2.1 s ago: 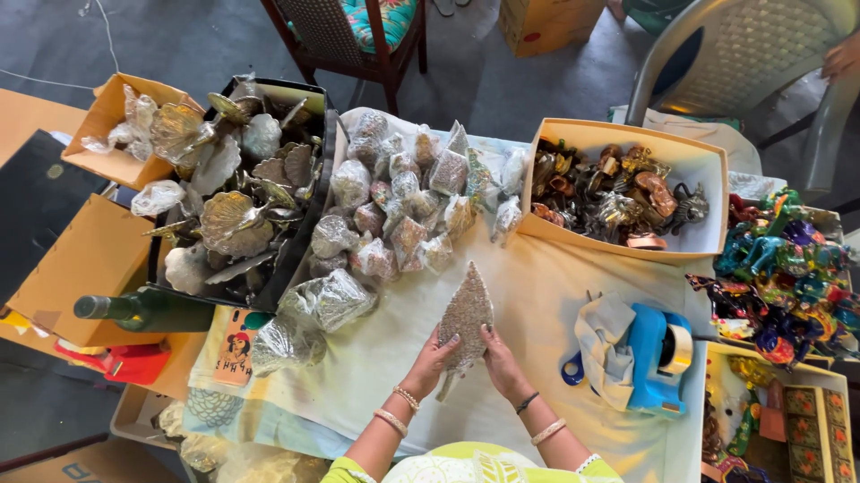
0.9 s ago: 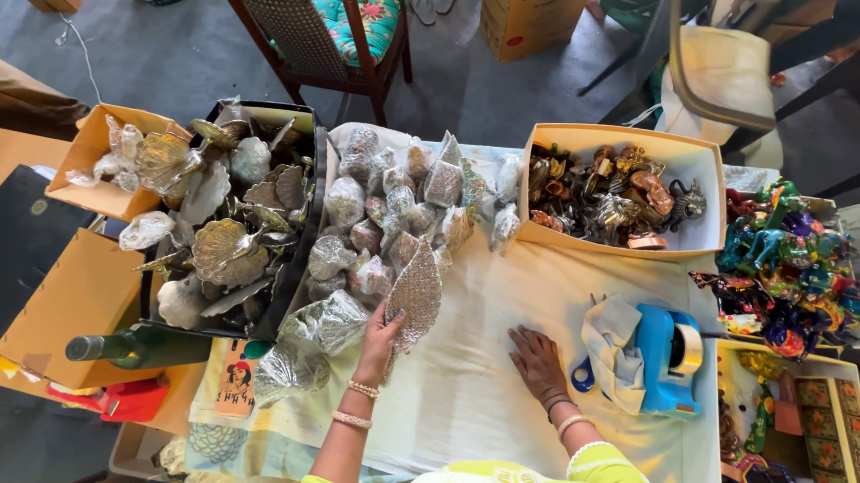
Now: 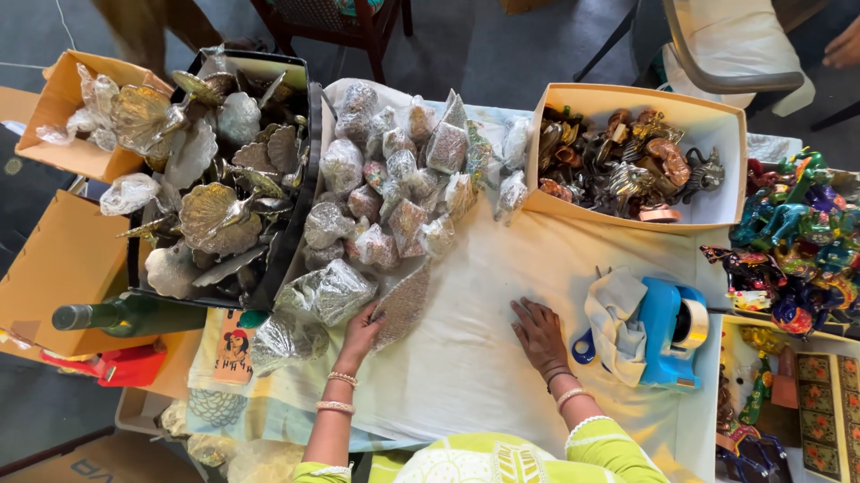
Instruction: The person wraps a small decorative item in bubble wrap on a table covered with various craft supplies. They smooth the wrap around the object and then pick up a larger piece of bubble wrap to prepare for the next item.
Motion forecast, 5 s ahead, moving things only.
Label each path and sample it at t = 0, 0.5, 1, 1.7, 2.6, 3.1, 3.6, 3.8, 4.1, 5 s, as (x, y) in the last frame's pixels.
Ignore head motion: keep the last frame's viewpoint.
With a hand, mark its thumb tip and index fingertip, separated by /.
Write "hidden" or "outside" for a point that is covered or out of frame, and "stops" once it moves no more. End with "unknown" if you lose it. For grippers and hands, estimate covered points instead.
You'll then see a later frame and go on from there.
bubble-wrapped leaf-shaped ornament: (402, 305) (396, 297) (401, 279) stops
clear plastic wrap sheet: hidden hidden hidden hidden (268, 456) (276, 449) (264, 465) (283, 466) (291, 467) (381, 377)
left hand: (385, 317)/(383, 300) (380, 313)/(364, 300) (386, 336)/(361, 302) (438, 370)/(432, 336) (312, 457)/(289, 457) (273, 447)/(271, 451) outside (286, 475)/(276, 472) (300, 481)/(290, 475) (290, 465)/(257, 471)
right hand: (514, 325)/(513, 302) (516, 323)/(514, 302) (516, 323)/(515, 302) (513, 322)/(511, 303) (521, 292)/(516, 268) (524, 290)/(522, 265) (493, 311)/(488, 300) (395, 375)/(377, 376) (310, 474)/(283, 459) (392, 321)/(381, 314)

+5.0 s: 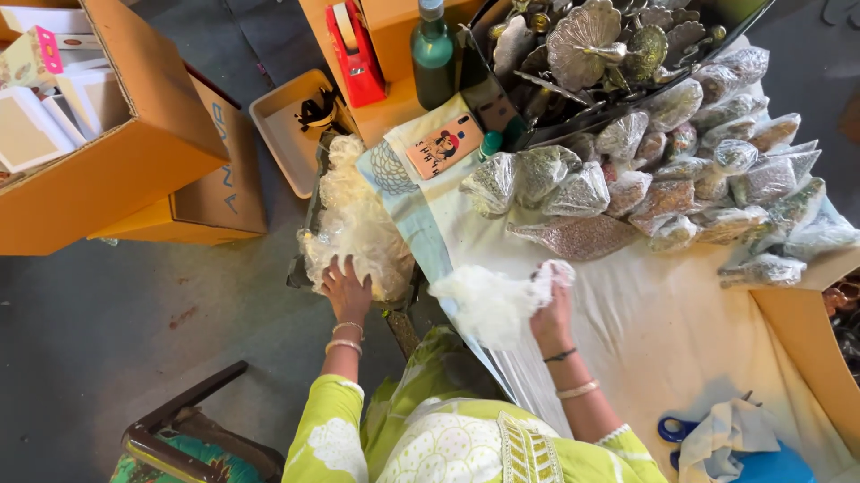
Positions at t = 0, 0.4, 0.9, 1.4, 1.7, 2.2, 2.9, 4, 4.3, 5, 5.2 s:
clear plastic wrap sheet: (497, 301) (581, 352) (604, 375) (691, 409) (701, 456) (665, 418) (667, 433) (628, 381) (635, 395) (641, 400) (650, 407)
left hand: (368, 277)/(347, 255) (405, 284)/(393, 265) (385, 284)/(371, 263) (613, 371)/(638, 325) (678, 415)/(700, 406) (700, 382)/(693, 380) (637, 347)/(627, 329) (598, 326)/(597, 329) (603, 351)/(604, 356) (610, 392)/(646, 377) (603, 399)/(645, 364)
right hand: (555, 277)/(551, 263) (638, 351)/(636, 341) (671, 384)/(668, 375) (741, 449)/(744, 441) outside (683, 456)/(690, 443) (722, 462)/(704, 450) (687, 432)/(677, 424) outside/(709, 433) (674, 420)/(683, 415) (692, 448)/(697, 450)

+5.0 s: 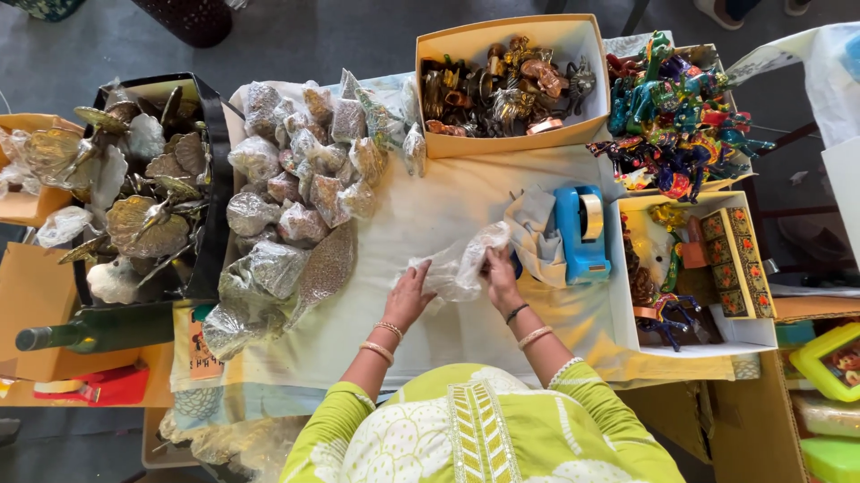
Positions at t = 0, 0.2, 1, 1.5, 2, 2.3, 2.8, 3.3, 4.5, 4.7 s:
clear plastic wrap sheet: (460, 267) (467, 263) (473, 277) (474, 274) (468, 286) (471, 283) (472, 264) (451, 248) (438, 268) (442, 270)
left hand: (434, 296)/(431, 263) (439, 303)/(425, 256) (424, 290)/(426, 269) (464, 274)/(472, 235) (454, 269)/(453, 262) (449, 266)/(448, 261) (438, 266)/(427, 264) (418, 240)/(428, 247) (414, 327)/(402, 275) (410, 328)/(398, 274)
right hand: (487, 246)/(490, 234) (511, 243)/(518, 237) (532, 235)/(529, 248) (494, 264)/(497, 246) (503, 268)/(499, 260) (503, 259)/(503, 254) (539, 224)/(535, 229) (524, 219)/(522, 215) (459, 311)/(460, 283) (489, 299)/(485, 280)

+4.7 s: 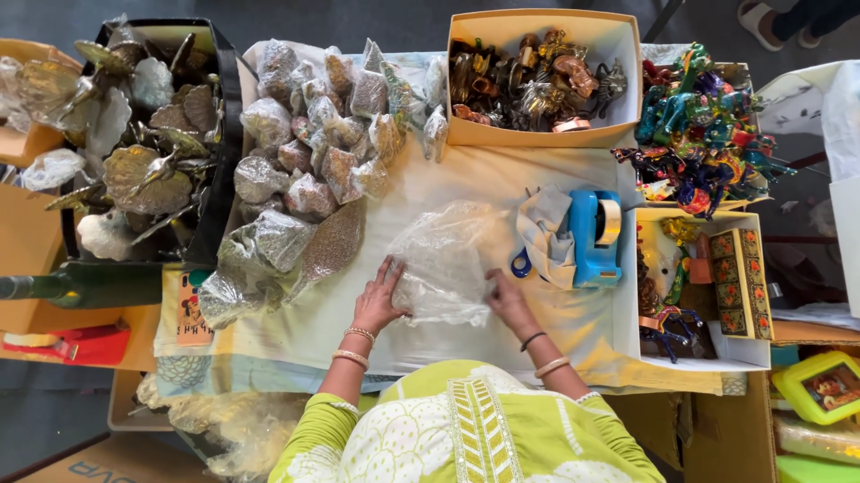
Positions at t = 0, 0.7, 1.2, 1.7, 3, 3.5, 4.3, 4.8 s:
clear plastic wrap sheet: (446, 262) (425, 262) (443, 248) (455, 250) (472, 247) (474, 259) (473, 263) (469, 264)
left hand: (408, 317)/(402, 262) (328, 343)/(317, 331) (293, 404)/(283, 398) (339, 378)/(337, 371) (339, 420)/(317, 416) unknown
right hand: (490, 295)/(488, 277) (446, 298)/(437, 268) (458, 287)/(448, 256) (473, 289)/(464, 257) (487, 289)/(481, 256) (489, 302)/(485, 268) (506, 241)/(528, 234) (489, 264)/(479, 253)

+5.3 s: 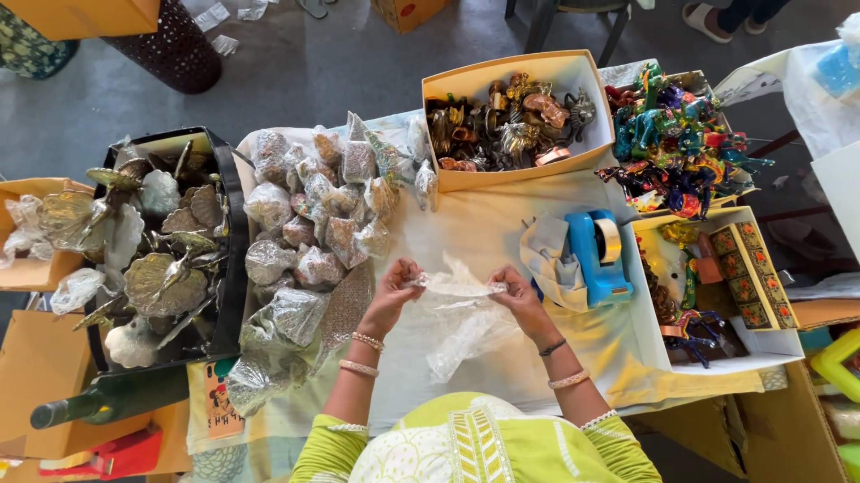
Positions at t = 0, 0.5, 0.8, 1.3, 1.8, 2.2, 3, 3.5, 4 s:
clear plastic wrap sheet: (460, 309) (450, 309) (449, 331) (451, 328) (447, 332) (456, 327) (419, 282) (433, 302) (454, 317)
left hand: (422, 285)/(415, 275) (407, 289)/(399, 273) (440, 292)/(434, 284) (440, 290)/(436, 291) (441, 291)/(437, 286) (440, 292)/(433, 288) (378, 265)/(375, 254) (440, 338)/(433, 285) (459, 315)/(463, 302)
right hand: (492, 289)/(492, 281) (473, 278)/(474, 275) (456, 286)/(456, 285) (460, 281)/(462, 283) (455, 283)/(454, 283) (463, 277)/(465, 278) (449, 240)/(448, 236) (472, 295)/(465, 283) (505, 300)/(519, 293)

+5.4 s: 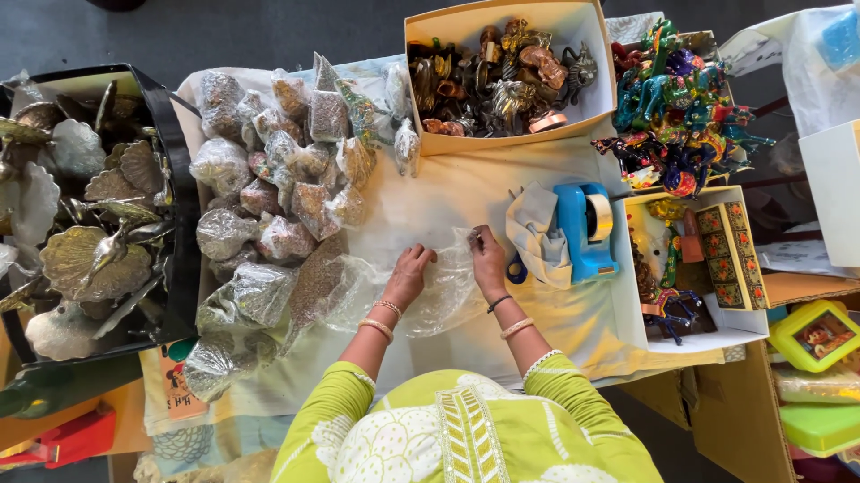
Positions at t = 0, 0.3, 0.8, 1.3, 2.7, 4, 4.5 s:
clear plastic wrap sheet: (419, 288) (424, 287) (428, 283) (429, 283) (431, 285) (431, 276) (437, 276)
left hand: (415, 268)/(433, 259) (414, 267)/(429, 258) (441, 252)/(439, 245) (442, 255)/(437, 246) (449, 251)/(440, 253) (417, 297)/(400, 253) (405, 301)/(391, 270)
right hand: (471, 237)/(475, 234) (472, 243)/(471, 234) (466, 251)/(464, 243) (464, 248)/(473, 232) (467, 251)/(472, 246) (459, 261)/(455, 233) (494, 252)/(495, 247)

